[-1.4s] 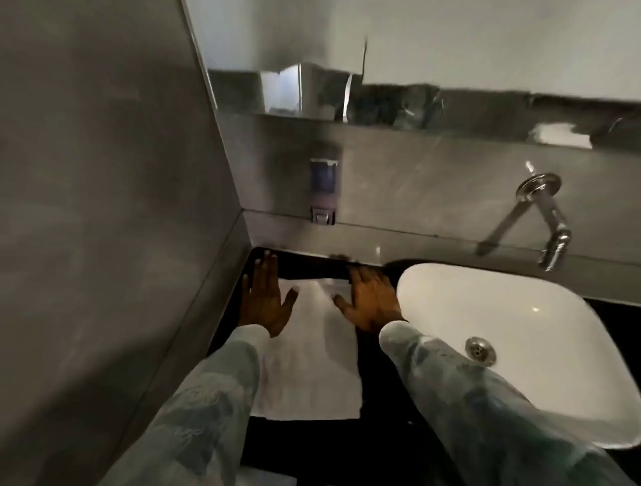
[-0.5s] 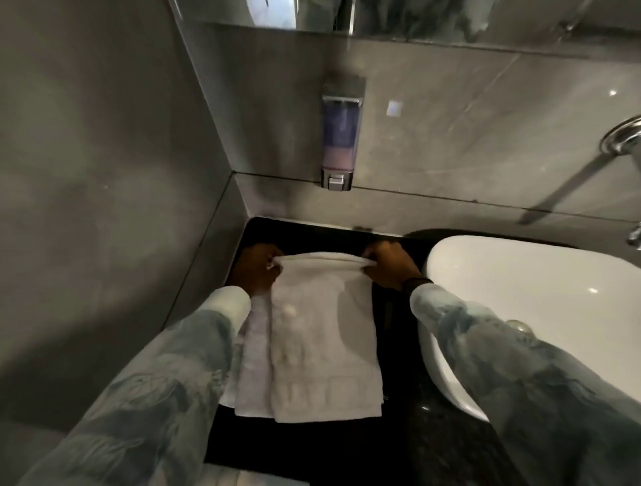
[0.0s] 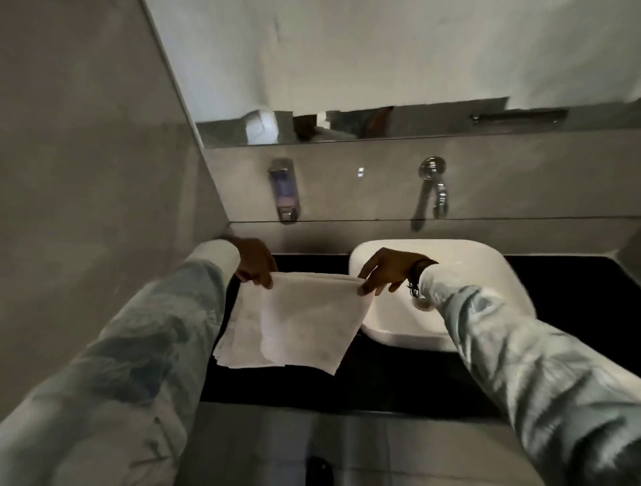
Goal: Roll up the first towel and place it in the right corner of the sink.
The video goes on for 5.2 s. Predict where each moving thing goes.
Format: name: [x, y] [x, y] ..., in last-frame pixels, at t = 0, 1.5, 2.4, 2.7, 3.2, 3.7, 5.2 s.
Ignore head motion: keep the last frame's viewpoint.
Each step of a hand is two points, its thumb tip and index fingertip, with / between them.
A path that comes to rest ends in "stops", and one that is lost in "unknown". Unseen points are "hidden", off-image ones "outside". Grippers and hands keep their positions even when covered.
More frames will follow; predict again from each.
white hand towel: [311, 319] [606, 360] [604, 349] [600, 353] [602, 356] [601, 359] [613, 371]
left hand: [267, 288]/[274, 282] [569, 288]/[568, 286] [562, 282]/[562, 284] [555, 290]/[557, 284] [551, 301]/[562, 292] [564, 294]/[566, 294] [571, 326]/[574, 318]
right hand: [364, 296]/[362, 286] outside [632, 302]/outside [628, 304]/[629, 302] [635, 310]/outside [636, 329]/[633, 319] [638, 337]/[635, 328]

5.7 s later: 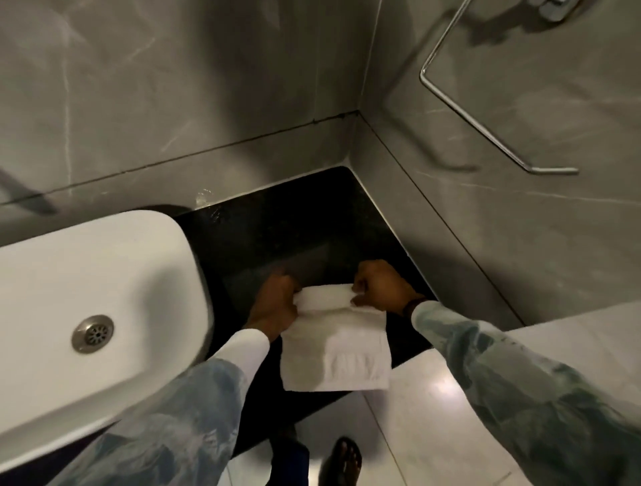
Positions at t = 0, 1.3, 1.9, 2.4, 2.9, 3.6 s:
white hand towel: [335, 336] [338, 365] [332, 355] [334, 362] [331, 350] [325, 306]
left hand: [292, 305]/[298, 288] [298, 371]/[293, 349] [296, 374]/[297, 354] [302, 371]/[297, 352] [300, 371]/[303, 347] [291, 313]/[306, 276]
right hand: [354, 303]/[360, 294] [360, 357]/[360, 332] [359, 364]/[357, 336] [363, 359]/[364, 344] [356, 373]/[357, 337] [346, 324]/[347, 297]

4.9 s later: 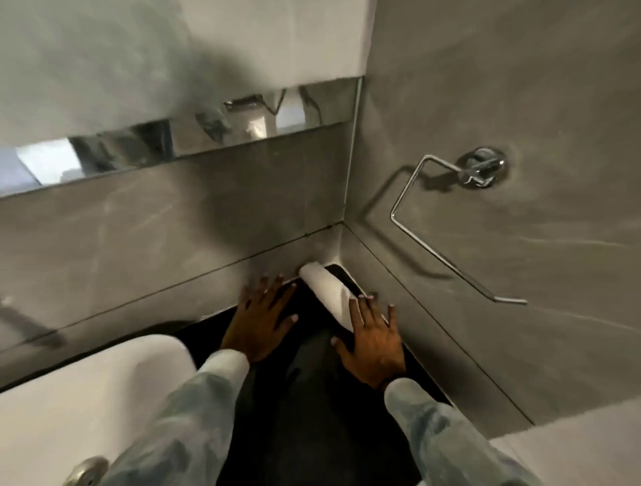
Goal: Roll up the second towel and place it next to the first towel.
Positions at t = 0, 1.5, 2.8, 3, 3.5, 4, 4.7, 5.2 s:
white hand towel: hidden outside hidden outside outside [312, 476] [322, 446] [320, 449]
left hand: [293, 318]/[290, 287] outside unknown
right hand: [334, 335]/[356, 297] outside outside outside outside [361, 411]/[368, 398] [369, 399]/[368, 385] [361, 384]/[363, 375]

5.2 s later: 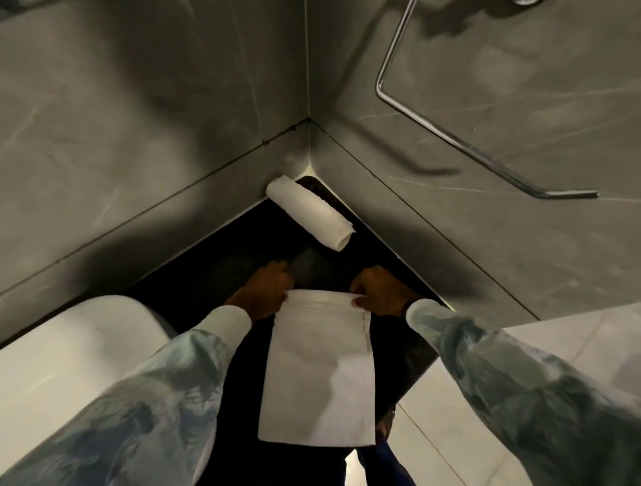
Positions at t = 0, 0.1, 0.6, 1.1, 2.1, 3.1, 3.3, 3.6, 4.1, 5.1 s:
white hand towel: [319, 367] [318, 369] [322, 364] [322, 364] [332, 363] [334, 379] [343, 382] [338, 390] [345, 412] [337, 417]
left hand: [282, 296]/[284, 286] [268, 320]/[281, 300] [280, 318]/[286, 305] [281, 314]/[285, 297] [287, 327]/[291, 309] [293, 358]/[298, 330] [293, 389]/[300, 366] [296, 388]/[299, 362] [298, 430]/[303, 411] [297, 426]/[295, 381]
right hand: [353, 302]/[355, 293] [356, 304]/[356, 294] [366, 318]/[357, 309] [355, 318]/[355, 299] [357, 328]/[362, 322] [356, 354]/[357, 338] [366, 358]/[359, 328] [369, 369]/[364, 354] [373, 410]/[371, 385] [367, 431]/[361, 398]

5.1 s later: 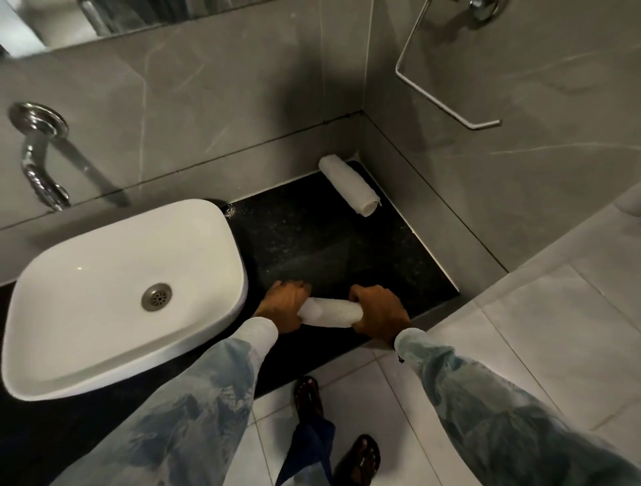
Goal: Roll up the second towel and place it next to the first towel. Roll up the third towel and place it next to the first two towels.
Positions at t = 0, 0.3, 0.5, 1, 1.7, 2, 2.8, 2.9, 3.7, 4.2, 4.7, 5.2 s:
white hand towel: [330, 313] [322, 253] [321, 218] [320, 189] stops
white hand towel: hidden hidden hidden hidden hidden outside outside outside outside outside [156, 479] [304, 350]
left hand: [301, 317]/[307, 288] [294, 244]/[308, 224] [300, 204]/[312, 193] [312, 170]/[318, 167] [285, 188]/[289, 169] [226, 227]/[217, 192] outside outside outside outside [57, 483]/[83, 444] [270, 298]/[270, 287]
right hand: [351, 328]/[352, 305] [337, 270]/[344, 253] [327, 236]/[339, 223] [321, 205]/[332, 201] [323, 206]/[344, 187] [279, 230]/[303, 191] outside outside outside outside [195, 441]/[203, 415] [341, 313]/[346, 304]

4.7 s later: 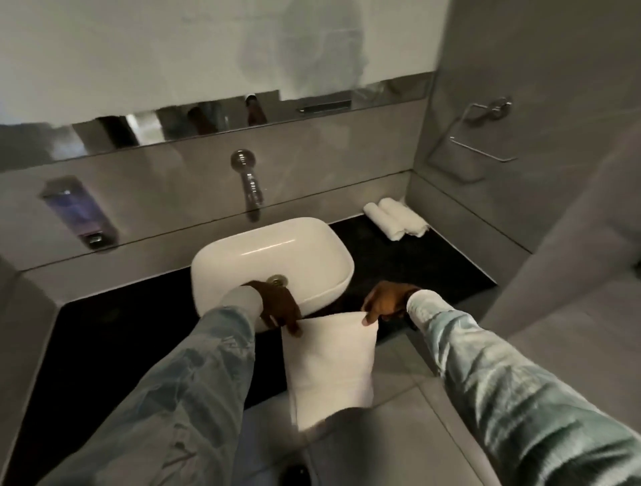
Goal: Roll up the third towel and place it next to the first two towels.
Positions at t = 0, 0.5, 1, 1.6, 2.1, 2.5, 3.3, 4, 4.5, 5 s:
white hand towel: [330, 366] [403, 308] [406, 299] [408, 295] [406, 300] [407, 300] [407, 301] [408, 302] [406, 305] [412, 311]
left hand: [298, 336]/[299, 326] [384, 264]/[380, 261] [393, 244]/[394, 246] [391, 252]/[392, 250] [394, 248]/[396, 248] [389, 258]/[397, 254] [395, 261]/[400, 255] [396, 269]/[401, 264] [397, 271]/[398, 266] [396, 295]/[398, 283]
right hand: [369, 324]/[365, 317] [433, 272]/[434, 269] [436, 263]/[438, 262] [438, 258]/[443, 267] [432, 260]/[435, 259] [437, 271]/[436, 263] [430, 269]/[432, 263] [429, 276]/[430, 271] [429, 285]/[426, 282] [427, 295]/[425, 284]

